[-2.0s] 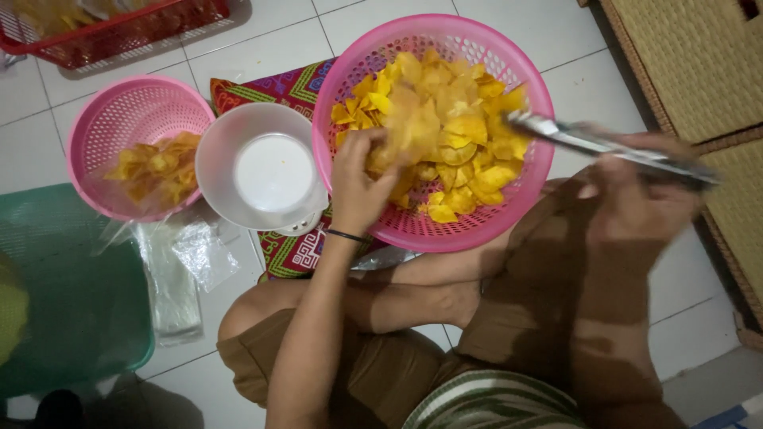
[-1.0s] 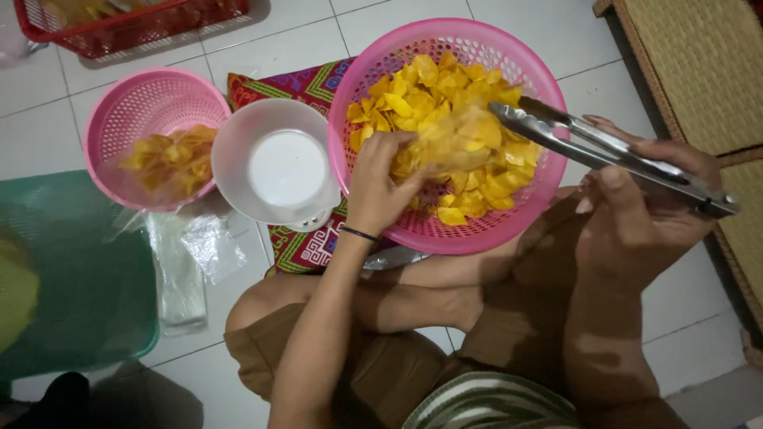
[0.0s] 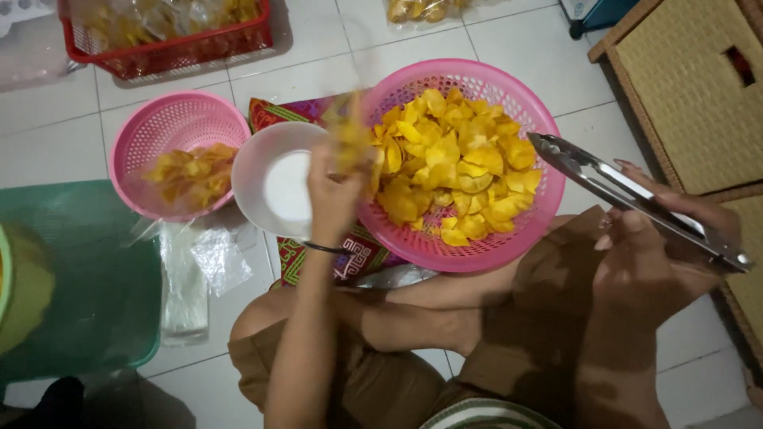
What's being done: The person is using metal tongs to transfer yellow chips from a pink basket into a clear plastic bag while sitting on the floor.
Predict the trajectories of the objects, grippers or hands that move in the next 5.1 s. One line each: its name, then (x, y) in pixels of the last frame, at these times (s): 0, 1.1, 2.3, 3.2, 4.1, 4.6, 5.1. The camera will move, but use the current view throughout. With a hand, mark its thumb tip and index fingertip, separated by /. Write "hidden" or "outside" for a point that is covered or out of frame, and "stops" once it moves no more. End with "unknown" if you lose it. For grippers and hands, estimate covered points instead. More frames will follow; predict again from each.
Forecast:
metal tongs: (635, 200) (534, 212) (488, 223) (466, 214) (630, 197) (595, 192) (485, 221)
clear plastic bag filled with chips: (348, 129) (312, 165) (389, 164) (410, 154) (431, 153) (431, 154) (407, 151)
left hand: (360, 173)/(351, 147) (299, 161)/(280, 159) (410, 183)/(388, 146) (421, 188)/(394, 158) (421, 198)/(403, 156) (418, 198)/(403, 156) (420, 189)/(392, 176)
right hand: (628, 210)/(675, 201) (517, 240)/(536, 197) (477, 238)/(488, 210) (458, 226)/(461, 205) (635, 203)/(677, 196) (585, 203)/(634, 193) (472, 233)/(479, 212)

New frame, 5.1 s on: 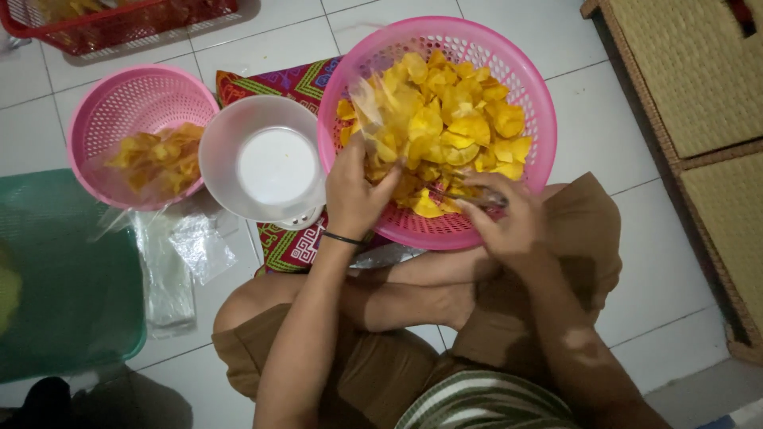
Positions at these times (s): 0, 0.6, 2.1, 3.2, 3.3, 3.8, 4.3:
metal tongs: (475, 194) (514, 183) (470, 189) (476, 199) (476, 199) (478, 200) (486, 192)
clear plastic bag filled with chips: (387, 123) (407, 126) (378, 118) (43, 108) (45, 110) (131, 139) (159, 151)
left hand: (404, 164)/(372, 151) (411, 169)/(381, 153) (396, 166)/(367, 148) (79, 105)/(79, 127) (83, 110)/(83, 129) (86, 133)/(107, 131) (97, 155)/(93, 150)
right hand: (461, 208)/(468, 185) (506, 197)/(520, 178) (462, 200)/(464, 186) (472, 211)/(474, 191) (470, 210)/(473, 192) (470, 212)/(472, 192) (483, 209)/(492, 184)

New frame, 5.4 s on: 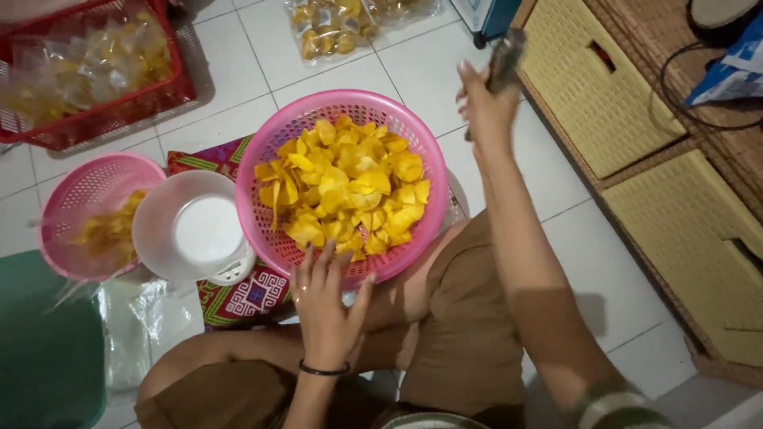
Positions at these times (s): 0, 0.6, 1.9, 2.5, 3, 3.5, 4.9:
metal tongs: (501, 69) hidden (482, 66) (492, 78) (467, 115) (453, 131) (437, 126)
clear plastic bag: hidden hidden (454, 118) (447, 138) (414, 89) (408, 78) (266, 199)
left hand: (371, 279)/(349, 254) (368, 279)/(345, 246) (367, 284)/(345, 252) (432, 213)/(380, 159) (410, 113)/(420, 107) (400, 90)/(412, 82) (235, 224)/(251, 210)
right hand: (464, 69)/(479, 83) (404, 127)/(407, 132) (473, 97)/(464, 90) (448, 99)/(450, 79) (448, 133)/(443, 119) (439, 156)/(433, 137) (434, 154)/(435, 141)

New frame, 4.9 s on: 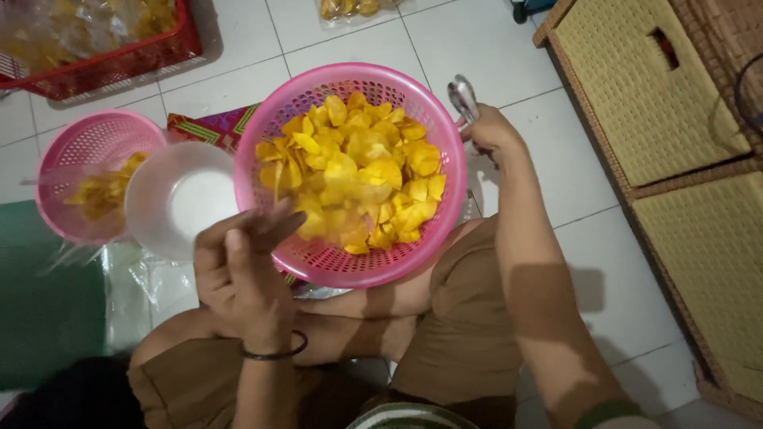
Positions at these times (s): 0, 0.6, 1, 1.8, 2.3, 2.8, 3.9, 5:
metal tongs: (465, 110) (474, 119) (465, 117) (524, 94) (390, 307) (420, 303) (412, 390) (406, 355)
clear plastic bag: (268, 203) (177, 217) (207, 220) (215, 277) (313, 343) (365, 338) (350, 353) (352, 354)
left hand: (230, 232)/(250, 215) (168, 266)/(180, 248) (195, 258)/(203, 242) (194, 297)/(199, 301) (215, 308)/(224, 285) (247, 364)/(318, 305) (328, 351)/(323, 319) (348, 383)/(348, 376)
right hand: (458, 141)/(461, 126) (460, 126)/(453, 122) (454, 124)/(450, 123) (509, 72)/(513, 83) (360, 298)/(374, 321) (397, 295)/(396, 287) (407, 390)/(375, 343) (399, 344)/(383, 329)

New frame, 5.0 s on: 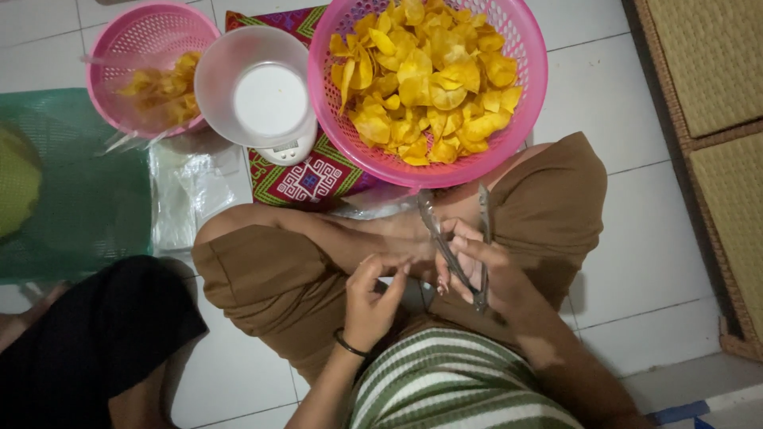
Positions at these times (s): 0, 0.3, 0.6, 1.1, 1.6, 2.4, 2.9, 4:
metal tongs: (463, 250) (444, 256) (432, 257) (415, 281) (420, 272) (418, 259) (364, 250) (389, 243)
clear plastic bag: (411, 244) (382, 221) (364, 216) (320, 222) (358, 221) (360, 234) (324, 239) (361, 223)
left hand: (407, 268)/(408, 261) (387, 266)/(400, 222) (399, 243)/(392, 205) (316, 220)/(318, 186) (402, 238)/(390, 212) (381, 229)/(386, 216) (420, 251)/(436, 241) (393, 233)/(398, 220)
right hand: (460, 237)/(439, 228) (431, 273)/(438, 267) (428, 286)/(416, 237) (415, 300)/(421, 287) (419, 282)/(409, 271) (425, 279)/(432, 255) (424, 273)/(411, 240) (399, 275)/(404, 240)

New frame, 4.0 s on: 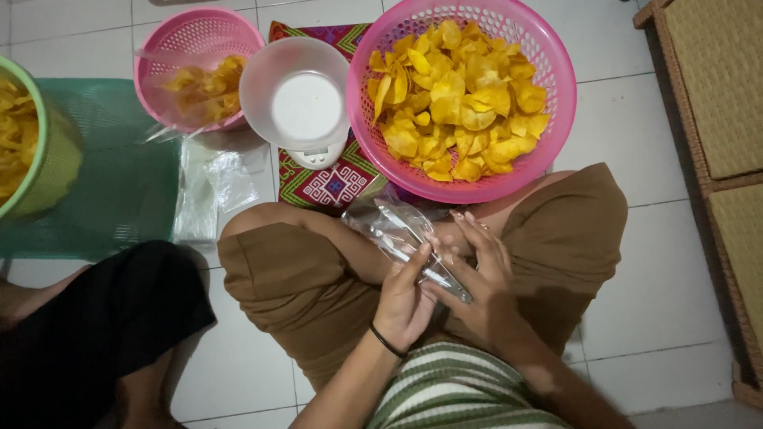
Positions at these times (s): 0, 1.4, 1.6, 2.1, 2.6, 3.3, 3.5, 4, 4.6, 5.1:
metal tongs: (420, 253) (473, 314) (575, 282) (483, 176) (481, 166) (553, 178) (594, 211) (566, 257) (544, 176) (477, 154)
clear plastic bag: (391, 232) (457, 310) (449, 294) (402, 270) (407, 268) (413, 244) (413, 241) (410, 245) (396, 248) (400, 265)
yellow chip: hidden hidden hidden hidden hidden (461, 157) (472, 192) (441, 233) hidden hidden
left hand: (421, 245)/(427, 233) (436, 327)/(445, 274) (414, 296)/(397, 294) (402, 289)/(391, 260) (396, 277)/(380, 251) (383, 270)/(370, 242) (381, 265)/(365, 228) (396, 257)/(370, 228) (398, 271)/(370, 232) (408, 280)/(384, 244)
right hand: (426, 285)/(435, 252) (489, 346)/(468, 299) (601, 311)/(548, 253) (476, 189)/(495, 156) (474, 178)/(491, 151) (569, 183)/(566, 172) (633, 229)/(611, 206) (584, 270)/(579, 248) (548, 187)/(558, 169) (472, 155)/(489, 150)

